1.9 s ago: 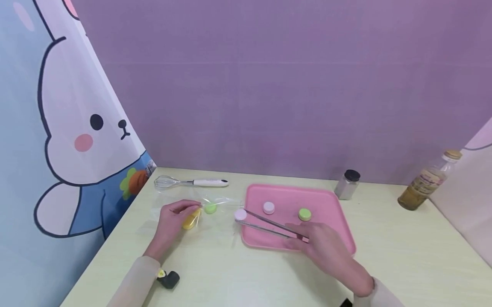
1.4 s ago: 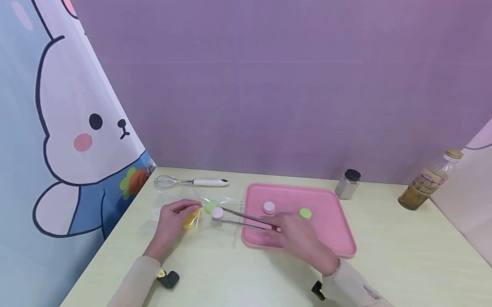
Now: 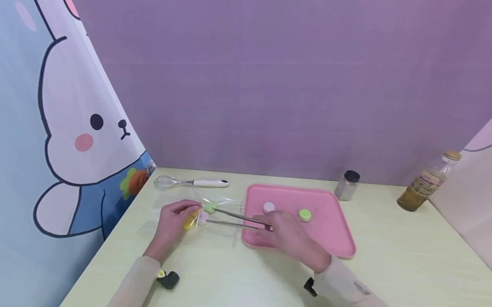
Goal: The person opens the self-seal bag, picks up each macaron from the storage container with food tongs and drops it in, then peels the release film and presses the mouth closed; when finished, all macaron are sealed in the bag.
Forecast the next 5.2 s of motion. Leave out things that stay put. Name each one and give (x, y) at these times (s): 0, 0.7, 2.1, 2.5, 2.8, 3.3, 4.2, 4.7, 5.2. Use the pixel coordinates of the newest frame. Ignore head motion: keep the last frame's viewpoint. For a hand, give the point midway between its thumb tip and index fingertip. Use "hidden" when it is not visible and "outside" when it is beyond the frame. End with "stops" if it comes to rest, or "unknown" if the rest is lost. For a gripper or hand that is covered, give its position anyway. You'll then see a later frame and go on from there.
metal food tongs: (241, 221) (290, 227) (296, 223) (297, 222) (289, 223) (262, 227) (231, 232) (230, 232) (247, 229)
lilac macaron: (269, 207) (269, 207) (269, 208) (269, 207) (259, 207) (229, 214) (200, 228) stops
right hand: (250, 227) (301, 235) (305, 230) (307, 230) (299, 232) (270, 235) (242, 239) (242, 239) (257, 235)

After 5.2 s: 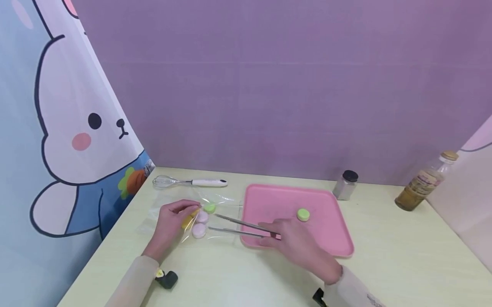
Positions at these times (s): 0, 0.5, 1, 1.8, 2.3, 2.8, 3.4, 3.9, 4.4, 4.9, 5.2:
metal food tongs: (246, 229) (278, 233) (317, 245) (341, 240) (336, 237) (333, 236) (296, 235) (259, 226) (244, 225) stops
green macaron: (304, 215) (304, 215) (304, 215) (304, 215) (304, 215) (302, 214) (262, 218) (228, 214) (216, 215) stops
right hand: (256, 235) (287, 242) (327, 256) (351, 250) (345, 247) (343, 246) (305, 245) (267, 236) (252, 234) (253, 236) (250, 234)

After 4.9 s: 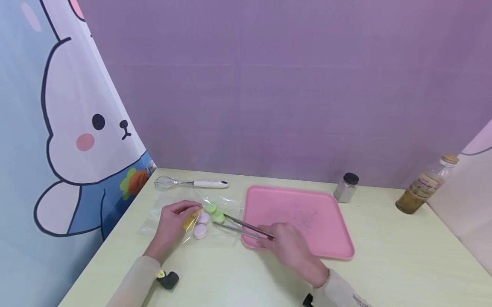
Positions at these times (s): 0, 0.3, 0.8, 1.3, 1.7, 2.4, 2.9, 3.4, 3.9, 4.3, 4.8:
metal food tongs: (246, 228) (243, 226) (243, 228) (253, 228) (273, 233) (367, 242) (387, 239) (382, 231) (383, 234) (385, 235) (401, 245)
right hand: (254, 237) (251, 235) (246, 237) (260, 237) (284, 242) (378, 254) (398, 248) (393, 242) (398, 244) (398, 246) (335, 242)

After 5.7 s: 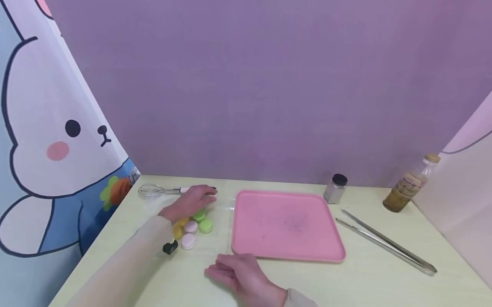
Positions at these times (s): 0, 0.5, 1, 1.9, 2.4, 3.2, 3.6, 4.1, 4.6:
clear self-seal bag: (200, 227) (203, 226) (203, 230) (266, 266) (295, 281) (288, 286) (286, 299) stops
lilac macaron: (191, 227) (191, 227) (199, 234) (255, 285) (287, 305) (291, 299) hidden hidden hidden
lilac macaron: (188, 241) (188, 241) (199, 249) (290, 284) outside outside hidden hidden hidden
green macaron: (206, 226) (206, 226) (212, 229) (266, 278) outside outside stops
left hand: (215, 197) (218, 198) (209, 195) (208, 224) (236, 241) (252, 244) (256, 247) (258, 248) (257, 254)
right hand: (216, 261) (210, 254) (219, 259) (321, 245) (344, 239) (281, 244) (251, 236) stops

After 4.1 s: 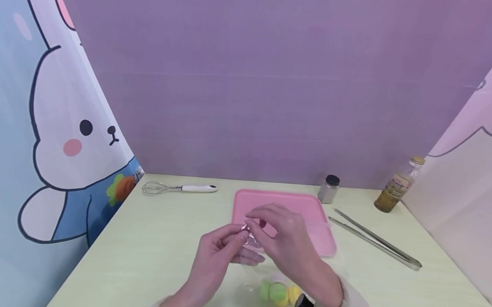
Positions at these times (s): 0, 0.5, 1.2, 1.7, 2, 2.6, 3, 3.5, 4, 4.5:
clear self-seal bag: (273, 269) (272, 269) (270, 269) (270, 269) (268, 268) (263, 261) (261, 257) (270, 250) (271, 246) (265, 231)
lilac macaron: hidden hidden (277, 279) (276, 278) hidden hidden hidden (264, 279) (264, 271) (253, 252)
lilac macaron: hidden hidden hidden hidden hidden hidden hidden (294, 291) (292, 287) (281, 254)
green macaron: (278, 293) (278, 292) (277, 292) (277, 292) (277, 292) (268, 291) (263, 289) (264, 289) (262, 284) (256, 265)
thin release film strip: hidden hidden hidden hidden hidden (251, 209) (253, 201) (275, 182) (296, 167) (318, 149)
left hand: (251, 233) (251, 238) (249, 238) (250, 238) (249, 237) (244, 230) (240, 227) stops
right hand: (245, 221) (248, 220) (249, 219) (250, 219) (251, 214) (246, 205) (249, 194) (271, 163) (300, 131) (338, 89)

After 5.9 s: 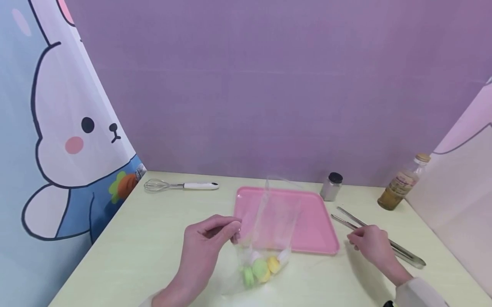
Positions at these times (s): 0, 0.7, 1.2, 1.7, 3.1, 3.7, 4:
clear self-seal bag: (266, 236) (265, 237) (265, 237) (265, 237) (271, 258) (274, 256) (275, 255)
lilac macaron: (255, 257) (254, 258) (254, 257) (255, 257) (264, 277) stops
lilac macaron: (284, 256) (283, 257) (283, 257) (283, 256) (295, 288) stops
green macaron: (260, 268) (259, 269) (259, 269) (259, 268) (263, 290) (264, 288) (264, 286)
thin release film strip: (338, 247) (340, 255) (335, 260) stops
left hand: (239, 224) (238, 223) (238, 223) (237, 222) (225, 223) stops
right hand: (349, 238) (373, 234) (362, 241) (302, 206) (320, 220) (326, 222) (330, 226)

